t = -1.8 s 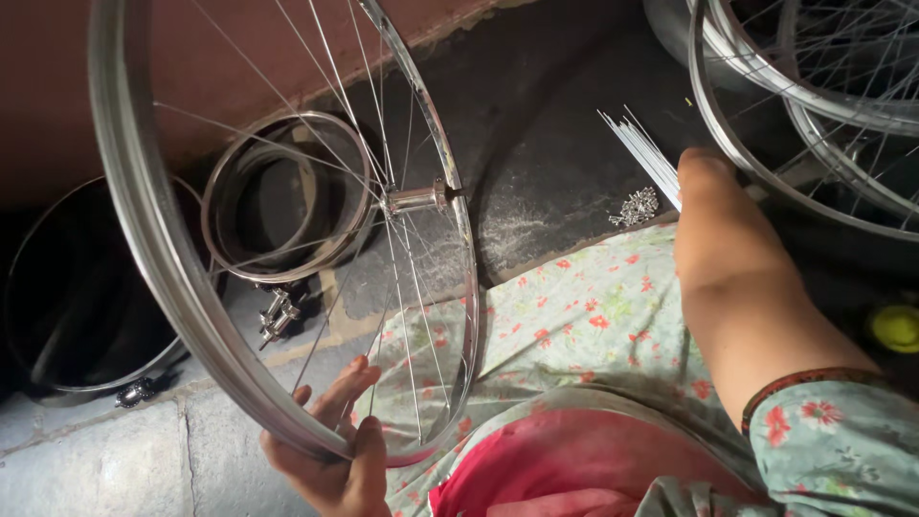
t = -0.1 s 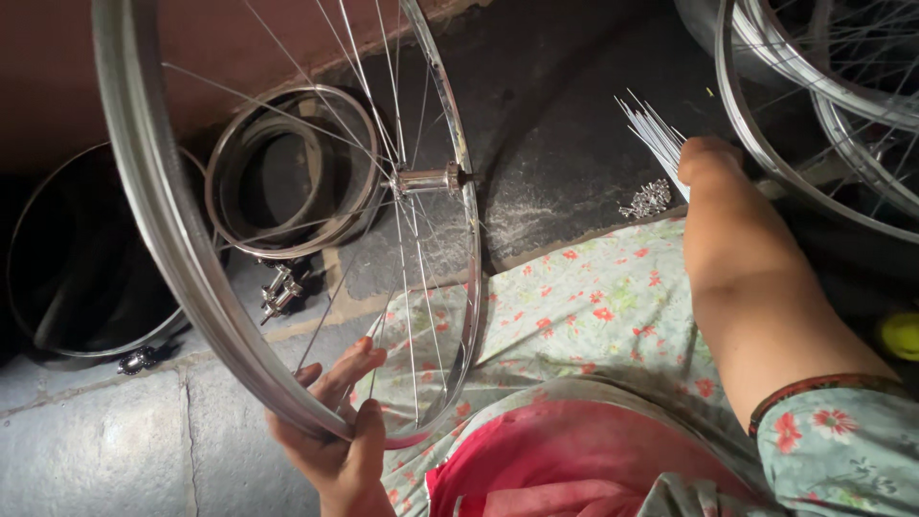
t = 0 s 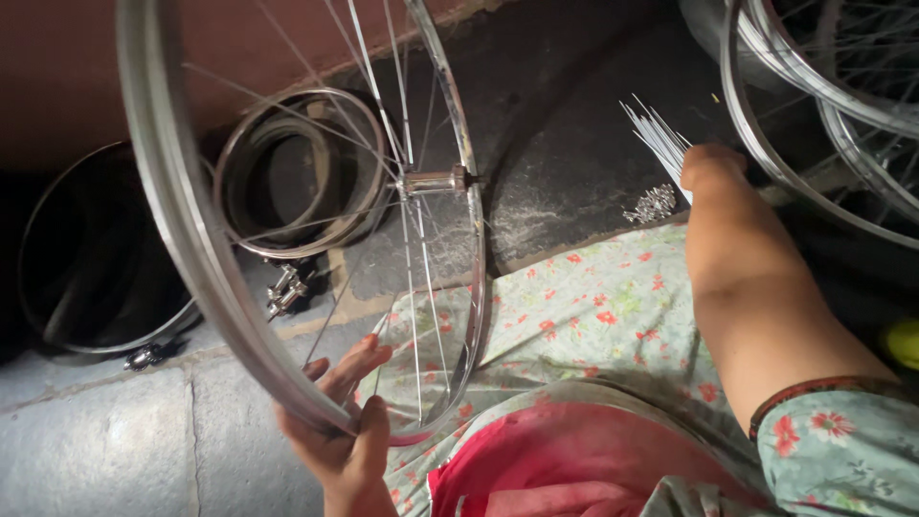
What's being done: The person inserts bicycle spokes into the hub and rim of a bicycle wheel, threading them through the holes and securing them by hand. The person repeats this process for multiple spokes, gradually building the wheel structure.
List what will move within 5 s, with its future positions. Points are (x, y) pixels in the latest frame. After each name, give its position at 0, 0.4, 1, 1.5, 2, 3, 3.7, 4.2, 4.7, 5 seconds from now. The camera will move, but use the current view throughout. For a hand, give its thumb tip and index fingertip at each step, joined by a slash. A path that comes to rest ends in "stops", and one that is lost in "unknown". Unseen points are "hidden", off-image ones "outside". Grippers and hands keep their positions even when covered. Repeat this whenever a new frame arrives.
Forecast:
partly laced silver bicycle wheel: (327, 178) (288, 169) (269, 97) (282, 95) (268, 132) (335, 68) (334, 183) (344, 190) (367, 219) (374, 215)
thin steel spoke: hidden hidden (608, 36) (582, 59) (530, 103) (457, 70) (449, 153) (310, 180) (336, 167) (345, 130)
left hand: (378, 402)/(310, 373) (299, 392)/(219, 353) (247, 366)/(158, 302) (251, 340)/(159, 275) (246, 356)/(163, 298) (363, 297)/(322, 259) (353, 158)/(365, 155) (231, 188)/(244, 189) (303, 97)/(238, 145) (302, 97)/(299, 87)
right hand: (689, 180)/(692, 171) (681, 158)/(687, 152) (615, 55)/(600, 44) (609, 44)/(581, 56) (560, 89)/(537, 95) (482, 76)/(464, 73) (487, 160)/(464, 145) (481, 170)/(455, 156) (492, 195)/(466, 176) (497, 198)/(472, 175)

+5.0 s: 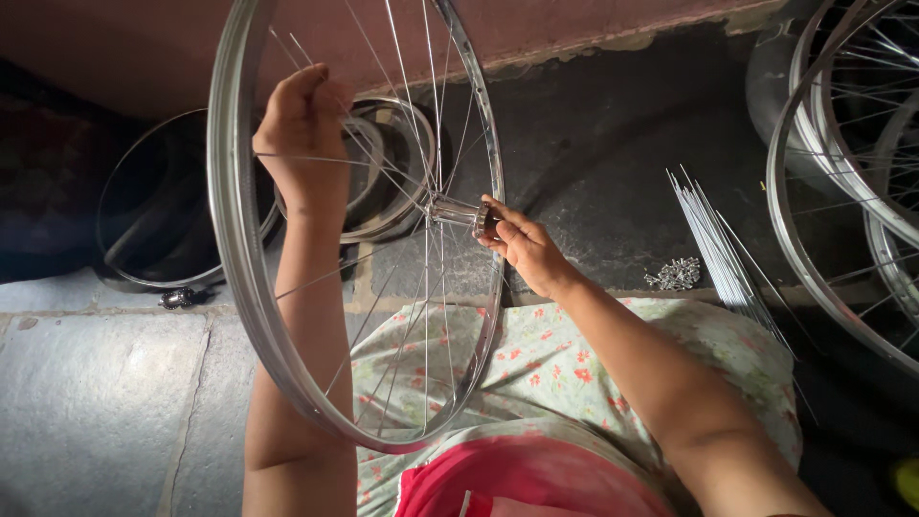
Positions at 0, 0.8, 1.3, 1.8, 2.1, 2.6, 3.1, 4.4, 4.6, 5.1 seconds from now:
partly laced silver bicycle wheel: (376, 207) (376, 230) (376, 242) (352, 252) (346, 254) (337, 252) (355, 241) (372, 174) (363, 184) (373, 194)
thin steel spoke: (359, 122) (352, 184) (350, 204) (330, 196) (325, 201) (316, 298) (328, 290) (359, 191) hidden hidden
left hand: (326, 84)/(328, 75) (299, 165)/(301, 140) (325, 170)/(301, 184) (289, 155)/(298, 150) (273, 163)/(284, 166) (246, 299)/(270, 287) (285, 382)/(278, 299) (325, 240)/(319, 192) (333, 267)/(325, 217) (352, 292)/(342, 239)
right hand: (493, 219)/(477, 192) (499, 247)/(485, 221) (494, 255)/(479, 231) (480, 266)/(467, 241) (478, 269)/(464, 243) (468, 262)/(454, 237) (486, 235)/(472, 214) (665, 176)/(665, 159) (644, 222)/(635, 212) (621, 249)/(617, 241)

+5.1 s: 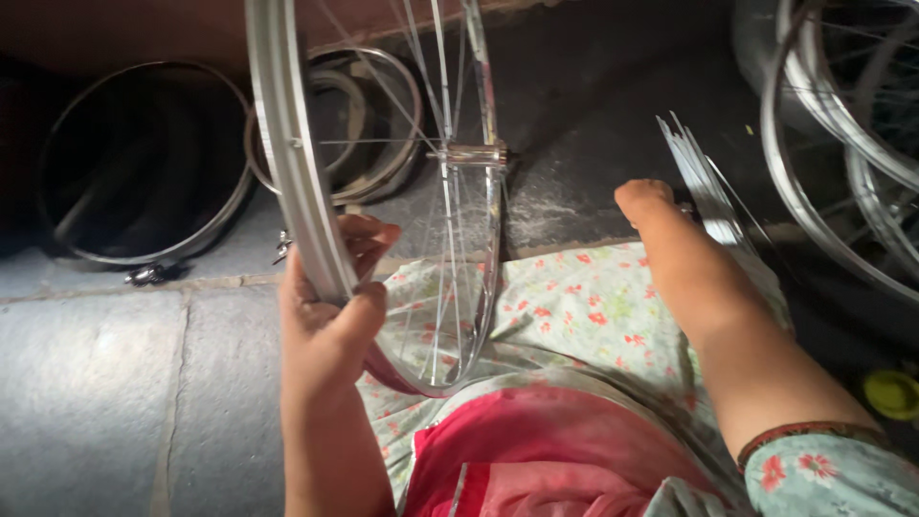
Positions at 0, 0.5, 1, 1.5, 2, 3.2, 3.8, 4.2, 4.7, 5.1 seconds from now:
partly laced silver bicycle wheel: (393, 161) (395, 145) (395, 136) (408, 107) (439, 123) (485, 116) (492, 128) (499, 139) (504, 141) (507, 135)
small metal spoke nipple: hidden hidden hidden hidden hidden hidden (538, 191) (532, 194) (540, 204) (558, 199)
left hand: (371, 291)/(355, 223) (384, 281)/(367, 210) (384, 280)/(374, 213) (419, 201)/(401, 140) (483, 204)/(485, 161) (504, 155)/(512, 148) (526, 171)/(534, 164) (530, 180)/(542, 170) (537, 180)/(545, 169) (546, 180)/(553, 167)
right hand: (637, 219)/(630, 210) (640, 203)/(631, 201) (639, 198)/(632, 196) (561, 201)/(561, 199) (520, 322)/(516, 315) (584, 279)/(585, 271) (551, 195)/(547, 184) (547, 205)/(536, 193) (550, 219)/(547, 206) (571, 226)/(560, 202)

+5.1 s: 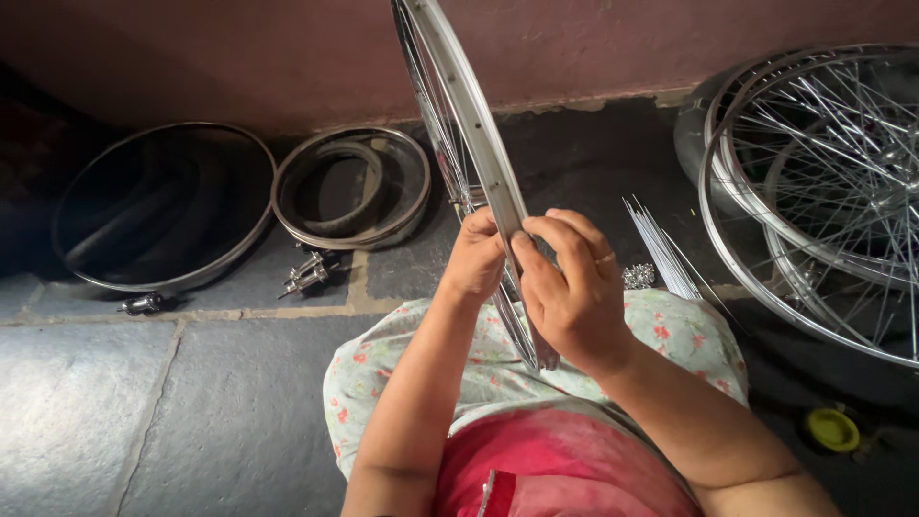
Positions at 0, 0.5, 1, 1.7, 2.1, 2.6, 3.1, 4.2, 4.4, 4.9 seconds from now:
partly laced silver bicycle wheel: (477, 184) (473, 180) (479, 185) (490, 193) (498, 194) (504, 193) (478, 187) (419, 172) (409, 172) (393, 177)
left hand: (511, 232)/(517, 222) (511, 237)/(522, 226) (520, 251)/(525, 247) (529, 260)/(535, 262) (536, 264)/(542, 265) (539, 265)/(546, 269) (504, 284)/(479, 238) (401, 347)/(367, 301) (394, 343)/(356, 295) (381, 345)/(333, 300)
right hand: (529, 260)/(518, 233) (538, 269)/(523, 243) (543, 319)/(568, 287) (550, 326)/(564, 295) (554, 327)/(567, 297) (557, 331)/(566, 303) (518, 353)/(513, 318) (693, 259)/(700, 258) (696, 260)/(703, 258) (673, 234)/(674, 228)

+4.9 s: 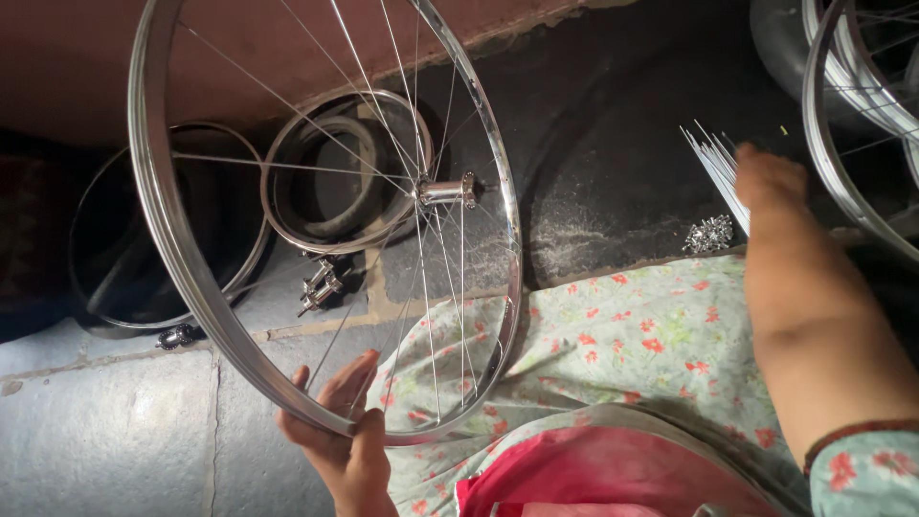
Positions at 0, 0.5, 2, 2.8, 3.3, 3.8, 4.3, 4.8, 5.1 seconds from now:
partly laced silver bicycle wheel: (345, 192) (348, 192) (373, 183) (372, 193) (377, 202) (374, 199) (370, 202) (362, 204) (373, 200)
thin steel spoke: hidden (663, 179) (578, 173) (514, 181) (503, 185) (372, 199) (361, 146) (350, 136) (377, 190)
left hand: (373, 415)/(299, 377) (341, 401)/(270, 353) (345, 393)/(278, 339) (336, 284)/(335, 257) (406, 175)/(411, 174) (286, 197)/(292, 196) (322, 74)/(271, 111) (271, 92)/(294, 91) (294, 208)/(308, 189)
right hand: (750, 163)/(750, 151) (647, 146)/(646, 135) (563, 173)/(574, 169) (519, 184)/(508, 176) (521, 190)/(515, 166) (517, 196)/(500, 174) (510, 203)/(494, 176) (508, 203)/(490, 176) (510, 201)/(498, 180)

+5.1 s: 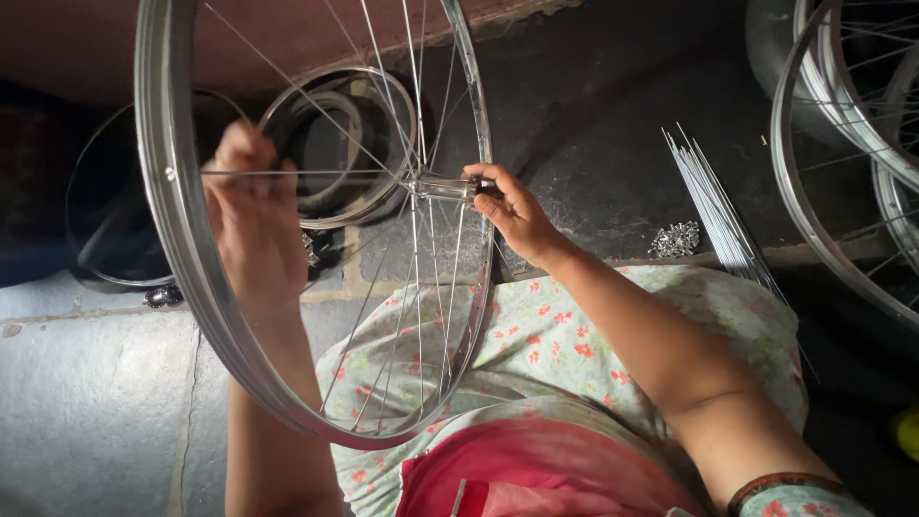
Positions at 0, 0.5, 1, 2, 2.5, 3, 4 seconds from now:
partly laced silver bicycle wheel: (336, 187) (359, 195) (377, 196) (376, 199) (348, 211) (381, 204) (473, 176)
thin steel spoke: (323, 180) (355, 269) (360, 230) hidden hidden hidden hidden
left hand: (231, 193)/(248, 175) (253, 350)/(296, 300) (320, 312)/(305, 228) (355, 397)/(334, 323) (343, 383)/(317, 303) (363, 338)/(343, 256) (538, 273)/(547, 265)
right hand: (477, 198)/(467, 175) (480, 190)/(472, 193) (487, 184)/(480, 188) (689, 221)/(692, 217) (681, 225)/(694, 214) (647, 190)/(646, 187) (531, 375)/(521, 374)

